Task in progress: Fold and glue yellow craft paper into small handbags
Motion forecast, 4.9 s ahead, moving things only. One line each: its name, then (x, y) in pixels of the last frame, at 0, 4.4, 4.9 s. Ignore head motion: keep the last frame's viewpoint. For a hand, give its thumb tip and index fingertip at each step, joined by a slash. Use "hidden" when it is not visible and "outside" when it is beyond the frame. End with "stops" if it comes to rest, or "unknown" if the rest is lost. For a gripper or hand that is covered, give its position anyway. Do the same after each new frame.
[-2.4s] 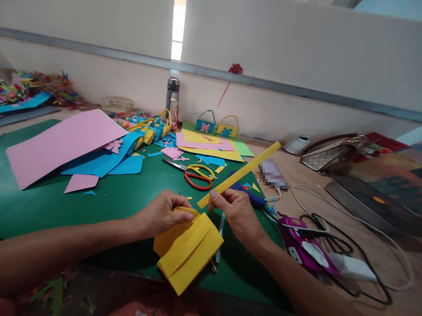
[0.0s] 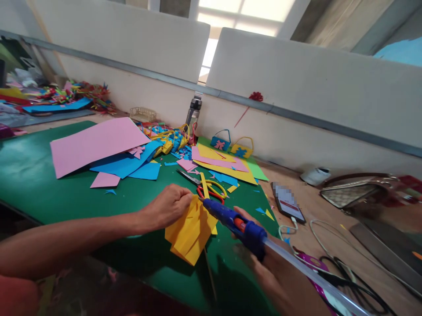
blue hot glue gun: (241, 228) hidden (252, 219)

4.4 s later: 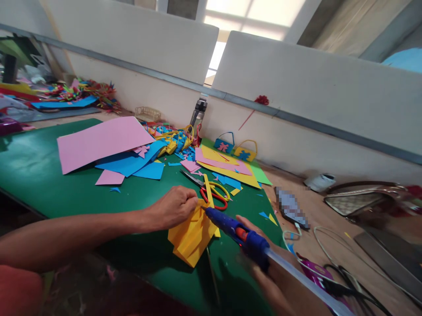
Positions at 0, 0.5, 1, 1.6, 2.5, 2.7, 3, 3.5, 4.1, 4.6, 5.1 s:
folded yellow paper handbag: (193, 234) (195, 235) (194, 224) (185, 211) (190, 247) (191, 251) (190, 256) (194, 249) (198, 249) stops
long yellow paper strip: (210, 198) (210, 198) (210, 198) (210, 198) (252, 197) (254, 200) (257, 195) (252, 199) (252, 198) stops
blue hot glue gun: hidden (257, 223) (269, 209) (270, 232) stops
left hand: (196, 199)/(188, 209) (196, 201)/(188, 209) (198, 192)/(189, 201) (193, 186)/(185, 192) (203, 211)/(188, 217) (203, 215)/(190, 222) (202, 225)/(197, 229) (203, 218)/(197, 223) (195, 217)/(199, 223) (199, 223)/(197, 224) (196, 224)/(196, 226)

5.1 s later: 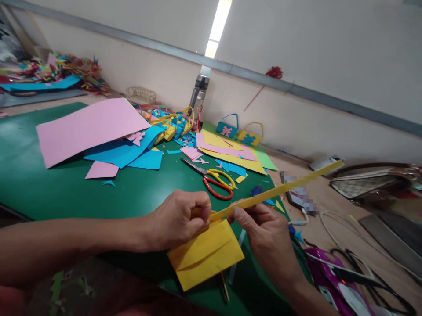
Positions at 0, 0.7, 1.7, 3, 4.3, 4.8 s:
folded yellow paper handbag: (204, 251) (205, 253) (204, 249) (201, 265) (202, 258) (207, 269)
long yellow paper strip: (275, 191) (287, 193) (292, 183) (299, 195) (241, 180) (234, 182)
left hand: (202, 219)/(203, 222) (209, 221)/(214, 222) (207, 216)/(209, 222) (214, 228)/(209, 230) (212, 217)/(205, 220) (219, 237)/(203, 233)
right hand: (231, 204)/(230, 209) (231, 208)/(231, 212) (219, 223)/(215, 219) (220, 217)/(217, 231) (215, 228)/(216, 232) (218, 240)/(222, 245)

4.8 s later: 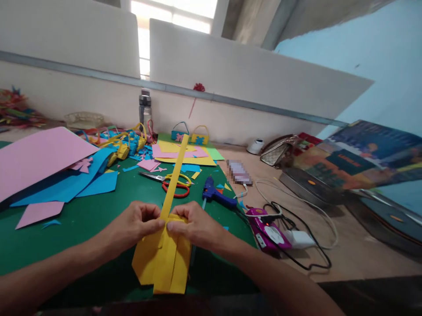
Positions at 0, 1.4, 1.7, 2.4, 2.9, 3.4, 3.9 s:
folded yellow paper handbag: (164, 255) (170, 265) (169, 257) (164, 252) (166, 246) (166, 240) (164, 245)
long yellow paper strip: (175, 177) (178, 179) (184, 174) (182, 174) (186, 164) (189, 165) (186, 168)
left hand: (169, 225)/(158, 228) (170, 235)/(168, 238) (164, 207)/(163, 222) (168, 216)/(161, 223) (168, 213)/(158, 219) (157, 189)/(147, 211) (156, 188)/(144, 213)
right hand: (171, 228)/(174, 231) (169, 224)/(173, 230) (169, 215)/(173, 222) (168, 208)/(172, 220) (169, 211)/(173, 219) (169, 208)/(174, 214) (170, 212)/(174, 217)

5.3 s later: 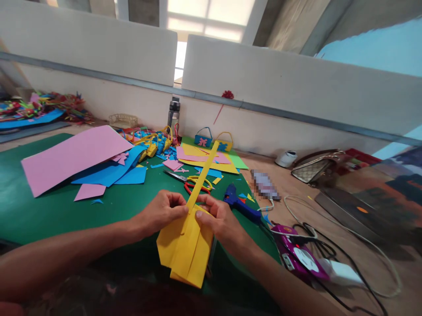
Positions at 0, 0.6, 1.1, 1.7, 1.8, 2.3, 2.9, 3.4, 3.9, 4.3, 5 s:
folded yellow paper handbag: (186, 246) (185, 242) (185, 237) (201, 188) (206, 189) (201, 188) (189, 186) stops
long yellow paper strip: (204, 174) (204, 170) (199, 175) (205, 265) (196, 263) (180, 266) (181, 262) (198, 269) (199, 265) (198, 265) (194, 264)
left hand: (191, 210)/(184, 213) (191, 211)/(184, 215) (191, 195)/(190, 211) (182, 193)/(184, 187) (182, 189)/(178, 198) (193, 199)/(183, 210) (190, 194)/(184, 208) (193, 198)/(193, 210) stops
right hand: (193, 213)/(189, 203) (191, 212)/(189, 199) (195, 206)/(191, 196) (212, 204)/(208, 210) (213, 203)/(207, 208) (206, 208)/(199, 212) (196, 204)/(195, 206) (193, 204)/(198, 209) (198, 203)/(195, 211) (197, 208)/(194, 210) (199, 208)/(193, 212)

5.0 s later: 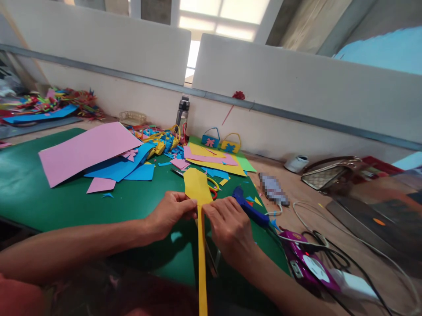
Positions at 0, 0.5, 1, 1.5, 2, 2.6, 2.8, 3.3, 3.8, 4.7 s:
long yellow paper strip: (202, 263) (203, 266) (206, 262) (212, 265) (210, 264) (216, 261) (212, 263) (206, 267) (211, 259) (199, 265)
right hand: (209, 209)/(202, 212) (203, 211)/(203, 217) (217, 200)/(217, 210) (206, 205)/(206, 215) (208, 205)/(206, 214) (211, 205)/(209, 211) (210, 203)/(209, 211) (206, 213)/(204, 218) (215, 205)/(214, 212) (198, 222)/(211, 235)

